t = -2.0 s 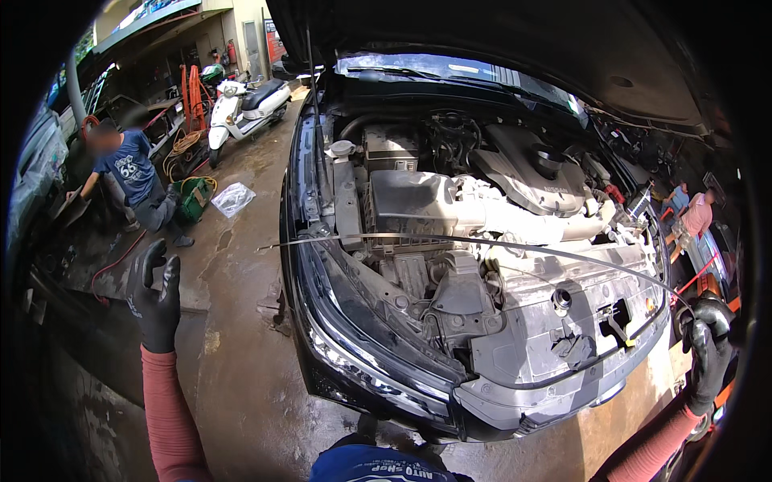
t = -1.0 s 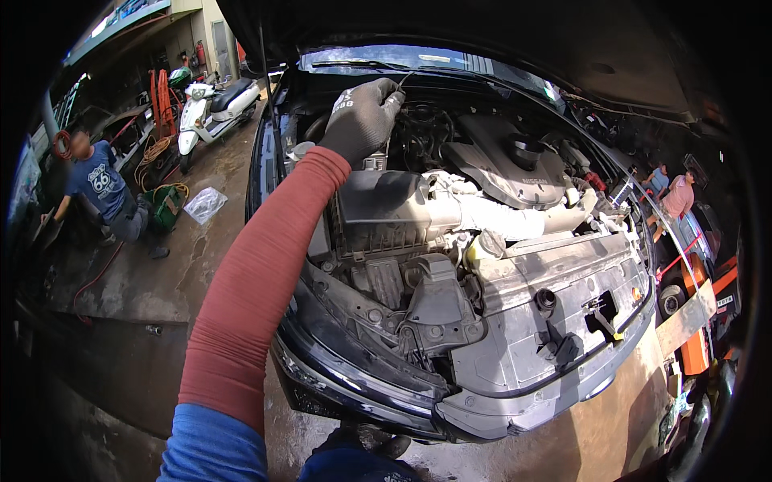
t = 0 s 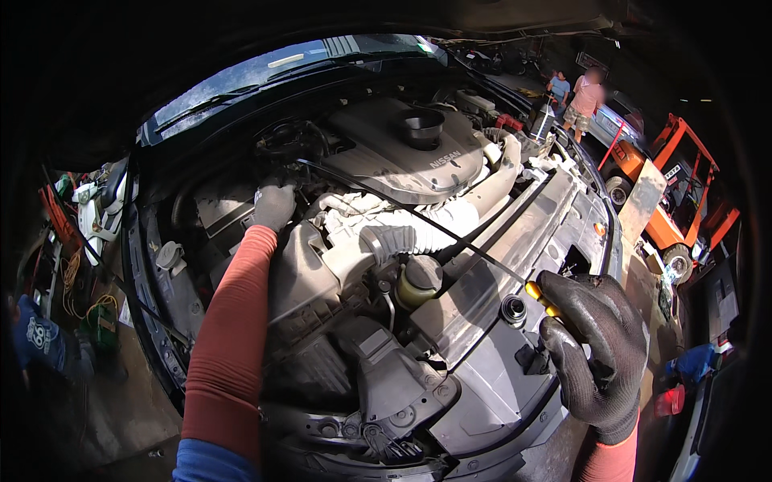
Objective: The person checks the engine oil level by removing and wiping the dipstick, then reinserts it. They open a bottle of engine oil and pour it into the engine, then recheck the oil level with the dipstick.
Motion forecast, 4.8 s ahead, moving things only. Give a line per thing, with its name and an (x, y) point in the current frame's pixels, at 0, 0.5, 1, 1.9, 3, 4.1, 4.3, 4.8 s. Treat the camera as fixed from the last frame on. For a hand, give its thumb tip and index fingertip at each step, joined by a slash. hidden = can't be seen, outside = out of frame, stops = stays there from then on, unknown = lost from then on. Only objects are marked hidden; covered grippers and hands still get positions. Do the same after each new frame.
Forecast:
long oil dipstick with yellow handle: (398, 204) (406, 193) (400, 195) (388, 200) (379, 217) (304, 146) (306, 155) (311, 175)
left hand: (292, 182)/(288, 182) (305, 192)/(296, 205) (307, 197)/(296, 211) (305, 202)/(304, 206) (308, 207)/(302, 211) (328, 200)/(319, 201) (320, 199)/(314, 198) (317, 186)/(307, 193)
right hand: (549, 337)/(550, 289) (544, 300)/(542, 251) (525, 295)/(520, 242) (503, 292)/(500, 245) (485, 294)/(475, 241) (270, 107)/(279, 89) (293, 158)/(301, 150) (384, 229)/(392, 185)

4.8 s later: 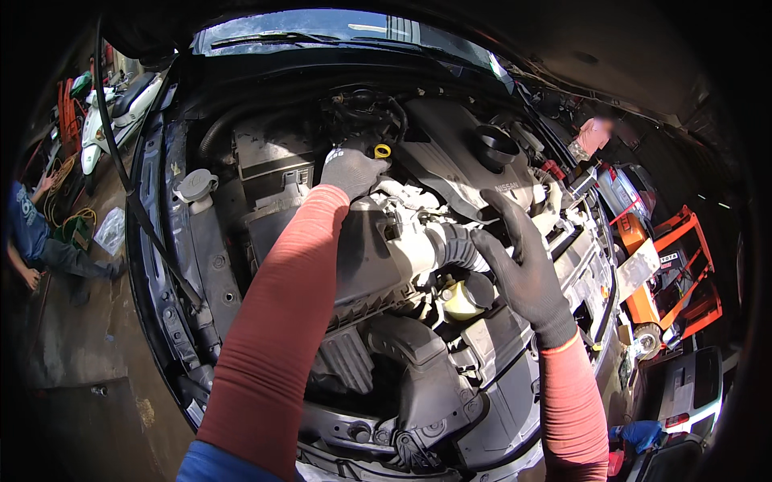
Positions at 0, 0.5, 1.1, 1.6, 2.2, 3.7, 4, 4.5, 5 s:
long oil dipstick with yellow handle: (381, 153) (354, 163) hidden hidden hidden hidden hidden hidden hidden
left hand: (387, 167)/(368, 169) (349, 166)/(345, 158) (348, 191)/(344, 187) (353, 188)/(346, 184) (358, 200)/(348, 198) (417, 217)/(397, 197) (382, 434)/(401, 393) (309, 440)/(302, 418) (317, 429)/(302, 410)
right hand: (479, 243)/(492, 202) (539, 430)/(555, 409) (540, 426)/(552, 409) (537, 428)/(546, 414) (536, 427)/(546, 414) (534, 426)/(545, 415) (534, 422)/(544, 413) (517, 432)/(533, 417) (559, 456)/(578, 443)

